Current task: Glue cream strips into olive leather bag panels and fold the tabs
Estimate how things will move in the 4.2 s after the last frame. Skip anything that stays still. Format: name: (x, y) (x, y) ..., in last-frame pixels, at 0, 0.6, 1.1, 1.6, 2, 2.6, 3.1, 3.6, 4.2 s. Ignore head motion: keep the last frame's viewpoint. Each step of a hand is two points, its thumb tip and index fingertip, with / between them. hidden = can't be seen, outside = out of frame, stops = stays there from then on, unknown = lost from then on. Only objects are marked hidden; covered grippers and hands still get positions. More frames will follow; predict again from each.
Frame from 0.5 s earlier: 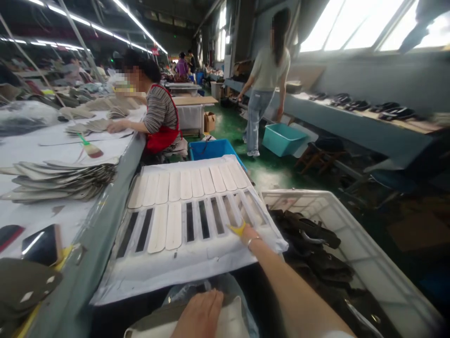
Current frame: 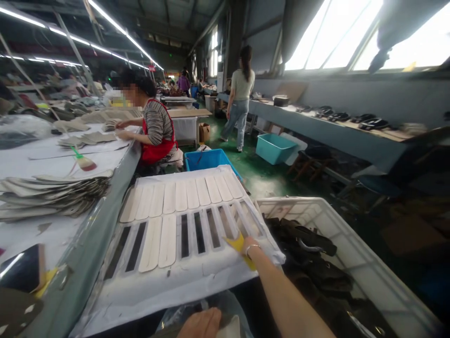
yellow plastic scraper: (240, 247) (230, 256) (254, 322) (243, 317) (248, 330) outside outside outside outside
right hand: (239, 238)/(241, 242) (230, 251)/(232, 251) (252, 307)/(248, 313) (225, 296)/(236, 303) (225, 304)/(237, 309) (230, 315)/(240, 320) (247, 325)/outside (272, 337)/outside outside

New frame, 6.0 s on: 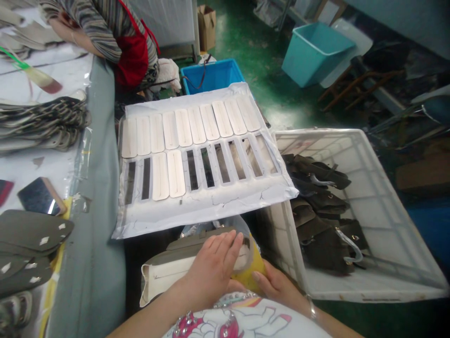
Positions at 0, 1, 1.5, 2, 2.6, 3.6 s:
olive leather bag with cream strip: (193, 268) (195, 277) (193, 281) (193, 275) (190, 279) (182, 300)
yellow plastic scraper: (252, 269) (316, 269) (273, 246) (253, 238) (230, 229) (241, 269)
left hand: (247, 294)/(242, 236) (241, 287)/(239, 243) (244, 283)/(241, 242) (246, 286)/(243, 245) (246, 285)/(242, 249) (226, 322)/(216, 273)
right hand: (251, 270)/(242, 261) (291, 258)/(285, 258) (262, 245)/(256, 240) unknown

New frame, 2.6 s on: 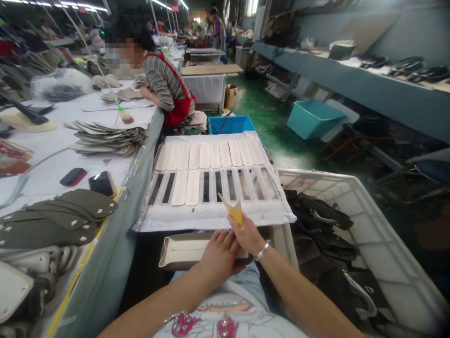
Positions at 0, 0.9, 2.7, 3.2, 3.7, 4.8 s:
olive leather bag with cream strip: (202, 250) (197, 257) (199, 246) (201, 245) (190, 251) (198, 259)
yellow plastic scraper: (236, 215) (241, 234) (179, 234) (191, 239) (207, 260) (158, 310)
left hand: (243, 268)/(242, 239) (226, 279)/(223, 241) (156, 243)/(168, 239) (169, 238)/(174, 230) (153, 244)/(167, 235) (142, 243)/(167, 238)
right hand: (231, 217)/(232, 219) (232, 233)/(228, 240) (156, 235)/(171, 233) (170, 233)/(182, 235) (197, 257)/(202, 259) (149, 305)/(161, 299)

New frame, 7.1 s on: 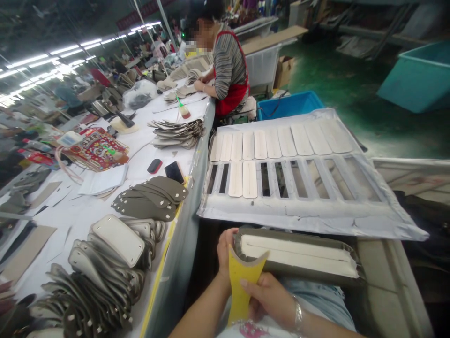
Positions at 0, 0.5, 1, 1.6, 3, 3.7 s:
olive leather bag with cream strip: (297, 255) (300, 256) (306, 251) (307, 256) (278, 264) (273, 264)
yellow plastic scraper: (243, 280) (248, 281) (254, 273) (261, 276) (224, 225) (227, 252)
left hand: (228, 232)/(240, 232) (224, 235)/(245, 226) (238, 231)/(250, 226) (244, 232)/(250, 229) (238, 258)/(235, 234) (237, 261)/(233, 233)
right hand: (238, 280)/(238, 298) (245, 282)/(242, 300) (251, 273)/(245, 290) (259, 276)/(260, 302) (213, 228)/(213, 229) (215, 258)/(211, 252)

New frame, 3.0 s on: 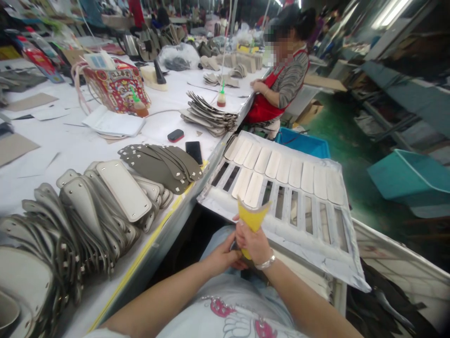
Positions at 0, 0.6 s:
yellow plastic scraper: (251, 221) (249, 245)
right hand: (241, 219)/(236, 219) (234, 245)/(230, 238)

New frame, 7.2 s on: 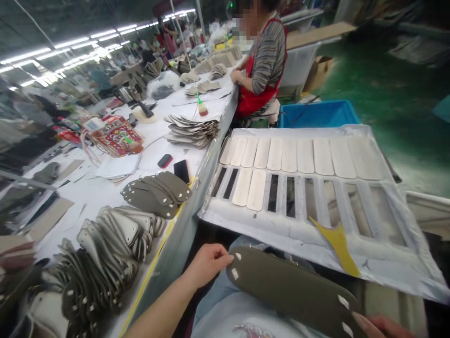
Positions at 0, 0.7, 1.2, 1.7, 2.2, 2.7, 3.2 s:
olive oval panel with white tabs: (292, 291) (281, 293) (283, 289) (286, 292) (293, 293) (289, 291) (291, 294)
left hand: (233, 256)/(228, 265) (232, 258)/(225, 265) (233, 256)/(243, 250) outside/(357, 298) outside/(362, 308) outside/(360, 302) outside/(338, 291)

